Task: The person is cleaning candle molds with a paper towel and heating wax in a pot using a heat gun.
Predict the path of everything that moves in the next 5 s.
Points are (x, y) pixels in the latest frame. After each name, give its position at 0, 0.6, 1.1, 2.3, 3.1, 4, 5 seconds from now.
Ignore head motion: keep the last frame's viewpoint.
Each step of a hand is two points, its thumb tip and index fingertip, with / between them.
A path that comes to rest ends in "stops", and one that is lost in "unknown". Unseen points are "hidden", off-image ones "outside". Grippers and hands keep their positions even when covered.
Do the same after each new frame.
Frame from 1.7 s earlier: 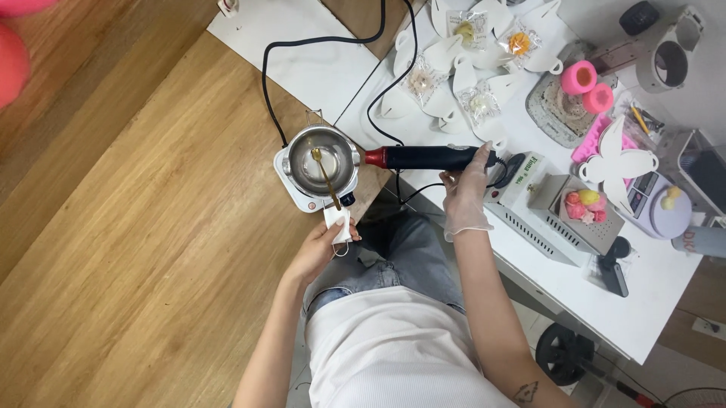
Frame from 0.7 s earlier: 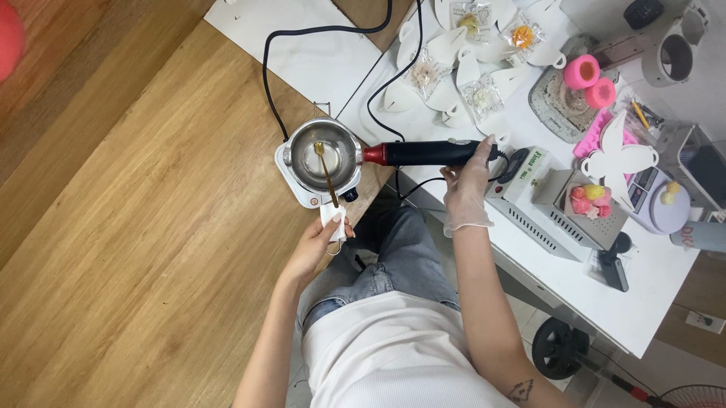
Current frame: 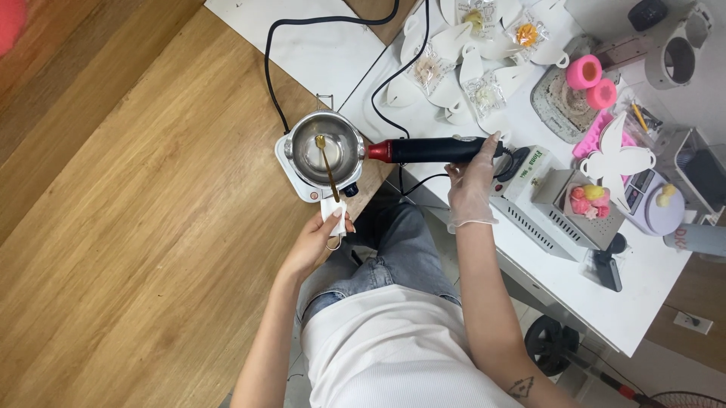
black heat gun with red nozzle: (432, 150) (431, 149) (432, 147) (431, 144) (440, 140) (434, 115) (374, 109)
right hand: (497, 133)/(464, 145) (498, 132)/(466, 141) (499, 131)/(469, 141) (500, 128)/(480, 134) (509, 130)/(499, 128) (498, 86)/(490, 81) (379, 100)/(388, 73)

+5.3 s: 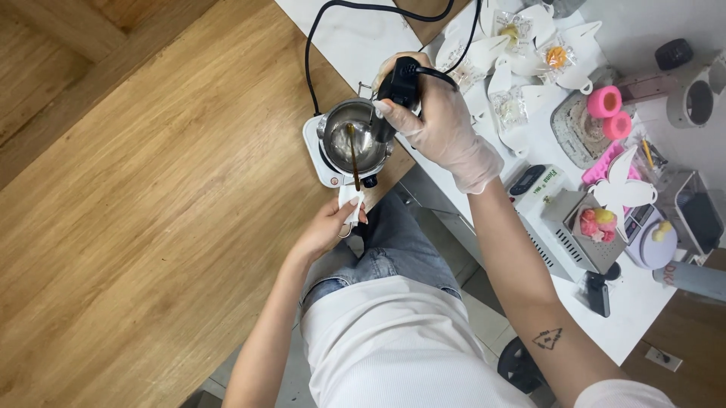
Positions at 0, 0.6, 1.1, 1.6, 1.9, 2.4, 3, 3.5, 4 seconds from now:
black heat gun with red nozzle: (392, 97) (377, 94) (380, 98) (378, 106) (381, 104) (389, 96) stops
right hand: (374, 105)/(387, 79) (357, 106)/(371, 72) (359, 105)/(372, 75) (360, 105)/(373, 75) (365, 97)/(375, 75) (374, 83)/(384, 66) (372, 91)/(381, 70) stops

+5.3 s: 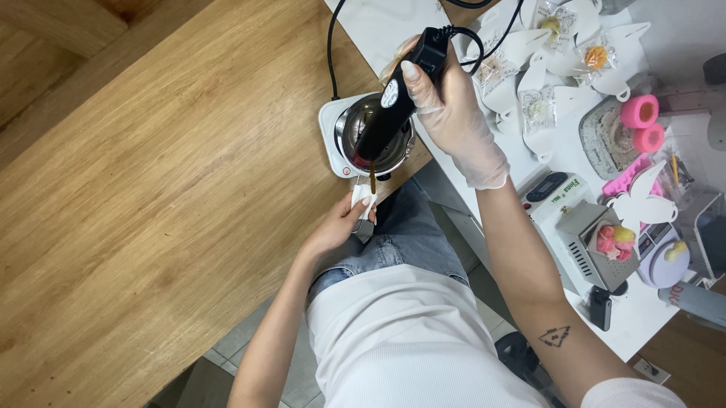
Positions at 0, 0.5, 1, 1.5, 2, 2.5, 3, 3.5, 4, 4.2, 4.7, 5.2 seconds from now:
black heat gun with red nozzle: (399, 100) (413, 91) (460, 102) (444, 127) (439, 159) (431, 153) (423, 140) (420, 133) (407, 125) (411, 122) (423, 126) (436, 134)
steel melting pot with wire handle: (377, 131) (379, 130) (371, 131) (367, 129) (362, 128) (362, 129) (366, 131) (365, 132) (359, 135) (363, 136) (368, 138) (371, 140)
left hand: (367, 198)/(374, 210) (367, 198)/(374, 211) (365, 198)/(372, 211) (361, 194)/(370, 205) (358, 192)/(368, 201) (360, 190)/(371, 199) (361, 191)/(372, 201) (359, 193)/(370, 207) (353, 198)/(363, 208) stops
right hand: (406, 70)/(403, 57) (448, 61)/(439, 49) (504, 95)/(518, 80) (478, 126)/(494, 115) (443, 160)/(478, 145) (436, 153)/(471, 136) (431, 141)/(464, 125) (425, 138)/(459, 122) (438, 123)/(452, 112) (445, 117)/(455, 108) (455, 113)/(462, 106) (452, 109)/(460, 96)

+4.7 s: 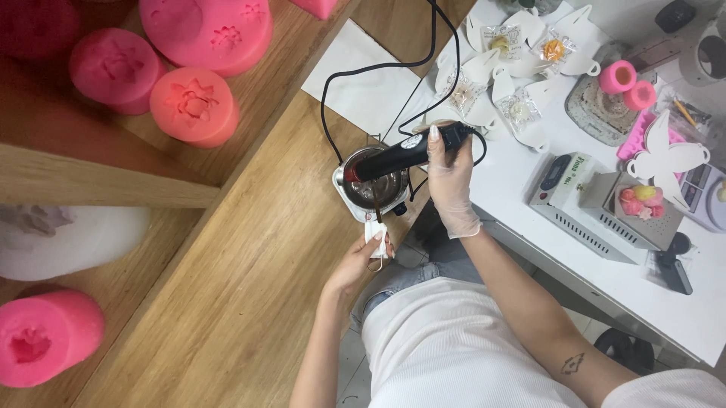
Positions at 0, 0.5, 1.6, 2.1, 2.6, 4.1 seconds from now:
black heat gun with red nozzle: (405, 154) (413, 157) (469, 127) (437, 110) (416, 88) (413, 85)
folded white paper towel: (375, 238) (378, 239) (384, 234) (387, 229) (395, 226) (401, 232)
left hand: (377, 234)/(389, 241) (380, 235)/(391, 243) (387, 231)/(397, 235) (392, 225)/(401, 232) (396, 222)/(406, 226) (401, 225)/(411, 219)
right hand: (431, 136)/(438, 129) (423, 134)/(429, 122) (539, 108)/(508, 118) (487, 117)/(455, 123) (454, 107)/(429, 112) (420, 193)/(416, 188)

